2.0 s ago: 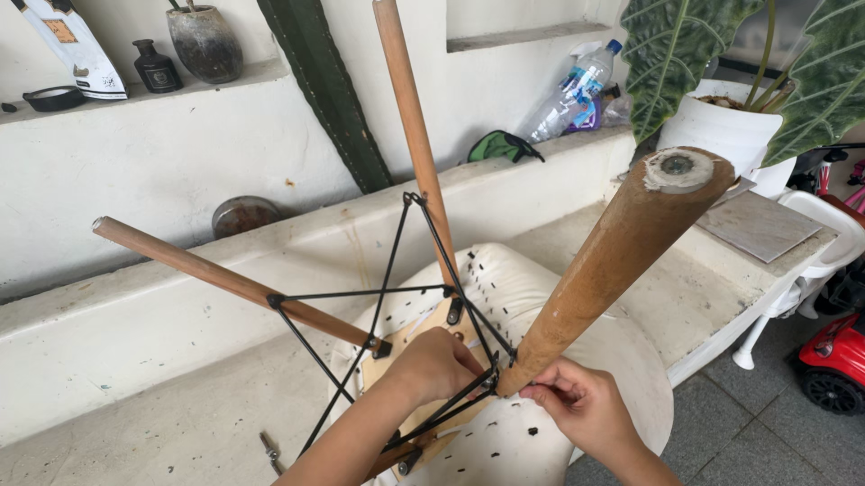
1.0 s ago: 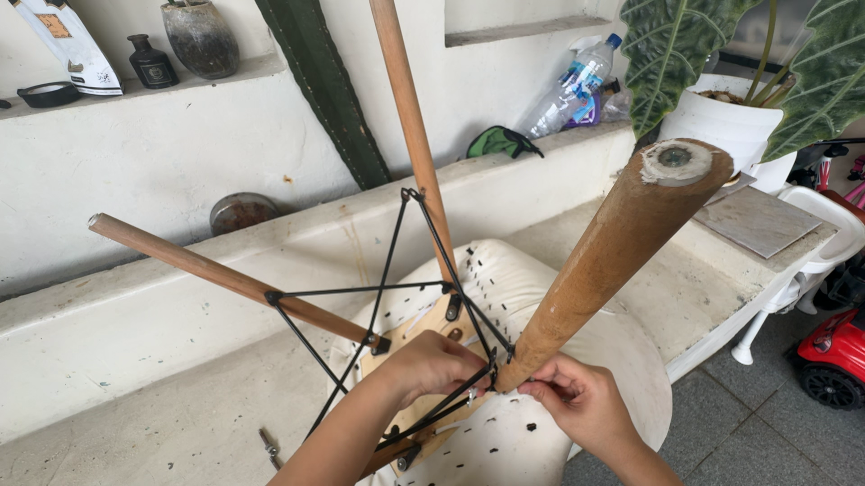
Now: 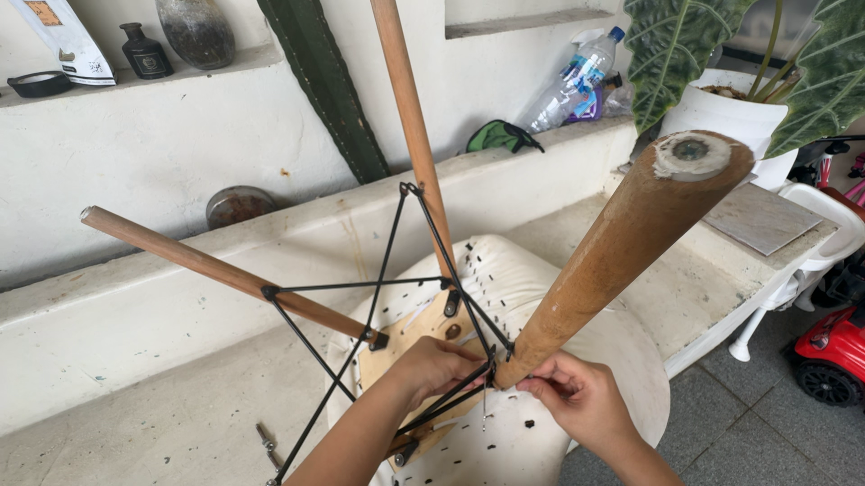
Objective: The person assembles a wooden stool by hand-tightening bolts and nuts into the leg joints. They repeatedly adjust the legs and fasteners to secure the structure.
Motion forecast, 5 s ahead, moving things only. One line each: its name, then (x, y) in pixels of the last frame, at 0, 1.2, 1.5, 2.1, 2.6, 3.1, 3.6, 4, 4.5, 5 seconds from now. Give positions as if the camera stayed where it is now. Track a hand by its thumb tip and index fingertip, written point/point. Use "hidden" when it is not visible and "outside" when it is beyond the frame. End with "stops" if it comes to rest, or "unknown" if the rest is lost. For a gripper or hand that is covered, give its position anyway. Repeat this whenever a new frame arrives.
small silver wrench: (485, 398) (479, 397) (472, 403) stops
right hand: (527, 385)/(532, 384) (526, 387)/(530, 385) (528, 390)/(529, 388) (529, 383)/(529, 381) (543, 374)/(531, 371) (515, 353)/(516, 344) (523, 383)/(532, 369) (533, 391)/(531, 388) (529, 392)/(530, 394) (524, 402)/(524, 403)

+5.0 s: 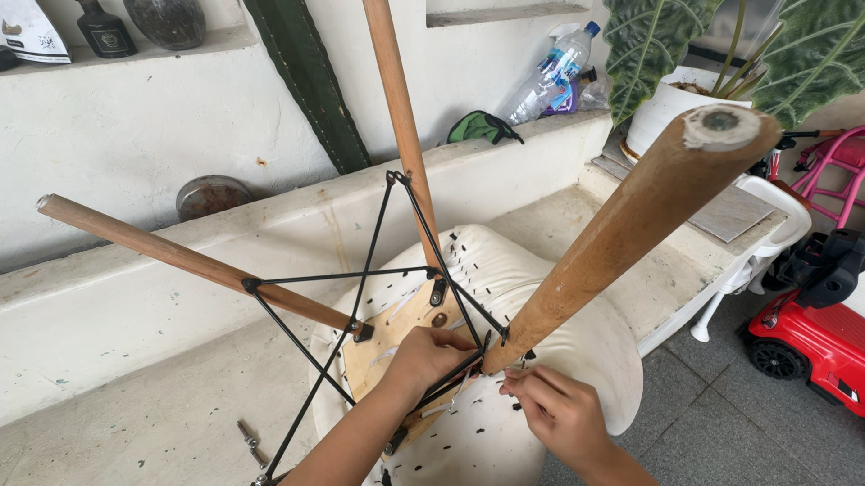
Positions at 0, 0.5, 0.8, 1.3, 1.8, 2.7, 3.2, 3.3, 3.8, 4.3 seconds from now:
right hand: (515, 386)/(515, 387) (519, 367)/(521, 369) (525, 359)/(516, 357) (524, 354)/(525, 353) (520, 357)/(511, 346) (519, 371)/(516, 367) (525, 361)/(521, 355) (522, 364)/(521, 359) (526, 389)/(520, 386) (524, 396)/(507, 386)

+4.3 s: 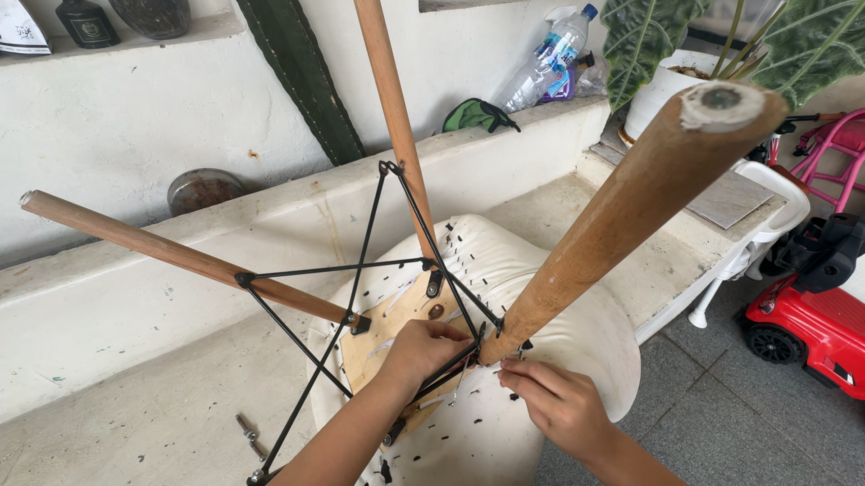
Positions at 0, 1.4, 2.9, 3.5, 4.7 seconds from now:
small metal hex key: (507, 363) (529, 368) (509, 359) (509, 360) (508, 369)
right hand: (522, 385)/(505, 376) (502, 329)/(503, 334) (519, 378)/(511, 375) (515, 373)/(504, 371) (512, 370)/(509, 366)

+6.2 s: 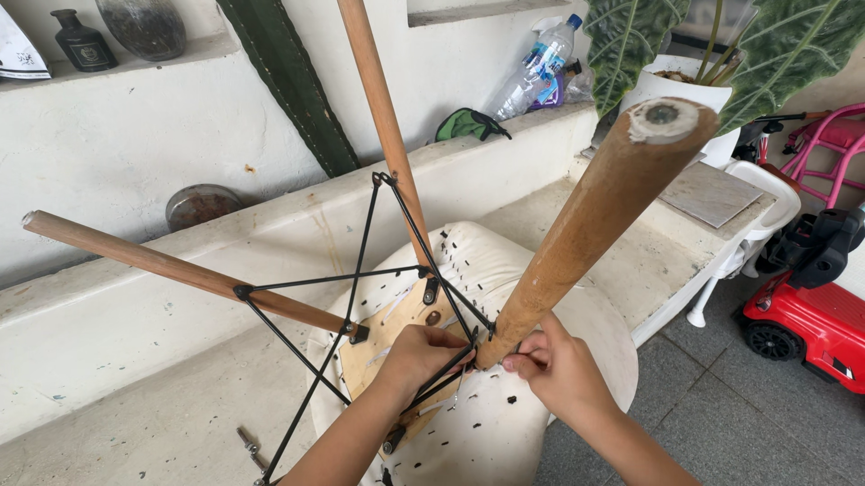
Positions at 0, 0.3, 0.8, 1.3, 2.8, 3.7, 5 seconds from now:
small metal hex key: (511, 356) (508, 365) (506, 365) (505, 367) (511, 363) (509, 365) (495, 373)
right hand: (511, 360)/(528, 340) (514, 369)/(516, 369) (513, 373)/(512, 377) (512, 371)/(511, 376) (516, 357)/(516, 353) (513, 346)/(507, 344) (501, 378)/(504, 380)

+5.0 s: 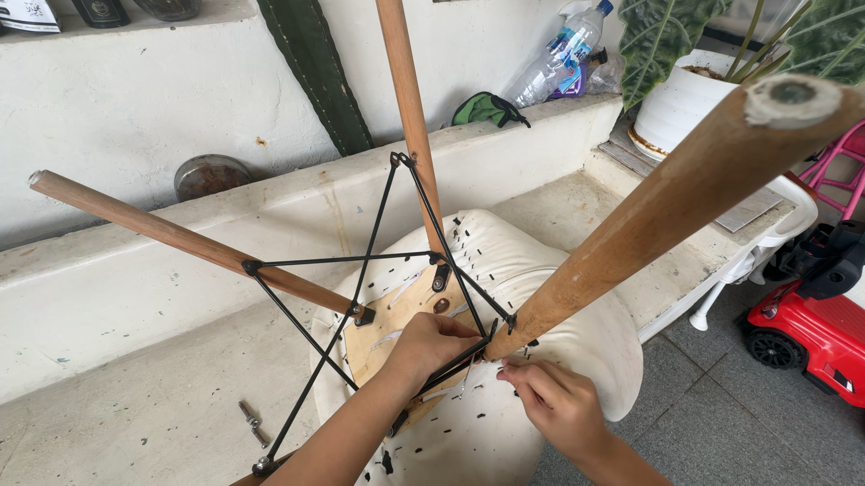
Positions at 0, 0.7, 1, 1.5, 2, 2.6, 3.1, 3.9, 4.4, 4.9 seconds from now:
right hand: (512, 370)/(516, 372) (523, 363)/(517, 364) (518, 366)/(519, 365) (531, 333)/(522, 324) (518, 334)/(520, 308) (525, 363)/(526, 362) (521, 364)/(523, 364) (512, 368)/(517, 366) (513, 370)/(516, 362) (532, 338)/(523, 339)

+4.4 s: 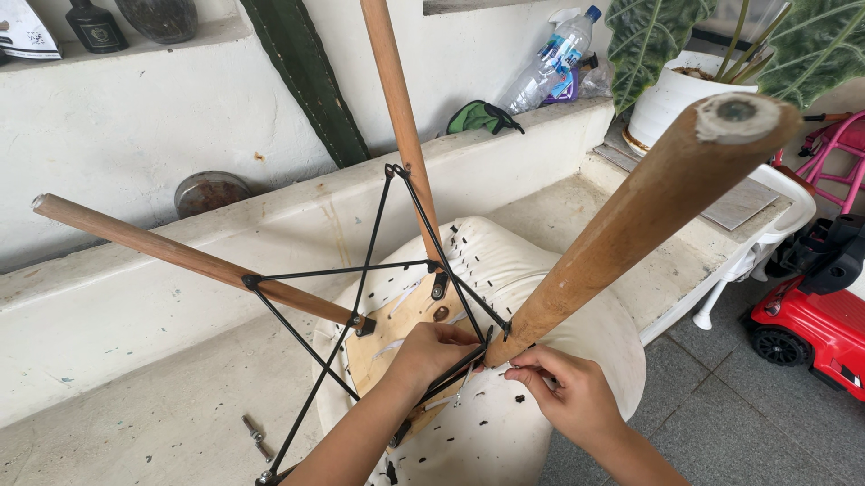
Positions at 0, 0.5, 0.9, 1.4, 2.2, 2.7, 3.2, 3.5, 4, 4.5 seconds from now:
right hand: (510, 374)/(514, 366) (529, 342)/(521, 342) (484, 360)/(501, 316) (519, 358)/(540, 335) (520, 365)/(526, 364) (520, 368)/(522, 365) (517, 372)/(514, 369) (522, 369)/(525, 368) (508, 323)/(514, 307) (524, 338)/(532, 323)

